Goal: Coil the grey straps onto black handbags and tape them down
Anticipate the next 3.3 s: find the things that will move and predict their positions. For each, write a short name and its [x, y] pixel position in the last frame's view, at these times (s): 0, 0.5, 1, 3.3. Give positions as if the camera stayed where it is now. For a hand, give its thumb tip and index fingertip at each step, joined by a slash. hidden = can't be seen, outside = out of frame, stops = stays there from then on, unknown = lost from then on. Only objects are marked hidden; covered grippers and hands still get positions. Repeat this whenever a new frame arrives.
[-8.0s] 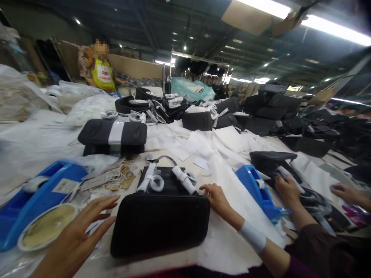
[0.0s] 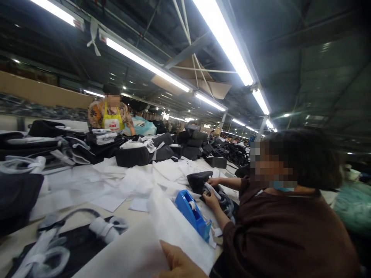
white foam sheet: [136, 253] outside [134, 276] [124, 232]
black handbag with grey straps: [64, 253] [64, 253] [64, 253] outside
right hand: outside/[141, 261] outside/[136, 252] [141, 245]/[137, 236] [112, 216]/[116, 209]

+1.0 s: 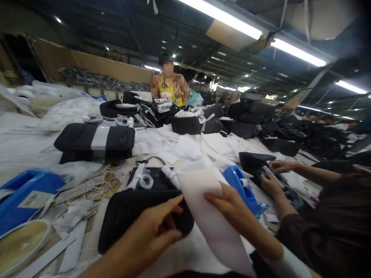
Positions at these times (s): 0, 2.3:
white foam sheet: [212, 216] [185, 179]
black handbag with grey straps: [142, 208] [149, 207]
left hand: [178, 226]/[185, 198] [172, 168]/[175, 167]
right hand: [205, 194]/[199, 187] [174, 166]/[175, 162]

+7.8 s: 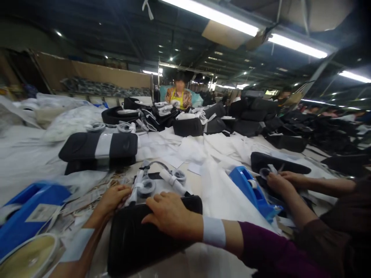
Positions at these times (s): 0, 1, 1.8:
black handbag with grey straps: [154, 228] [161, 205] [161, 205]
right hand: [138, 223]/[149, 210] [182, 191]/[183, 190] [179, 178]/[177, 177]

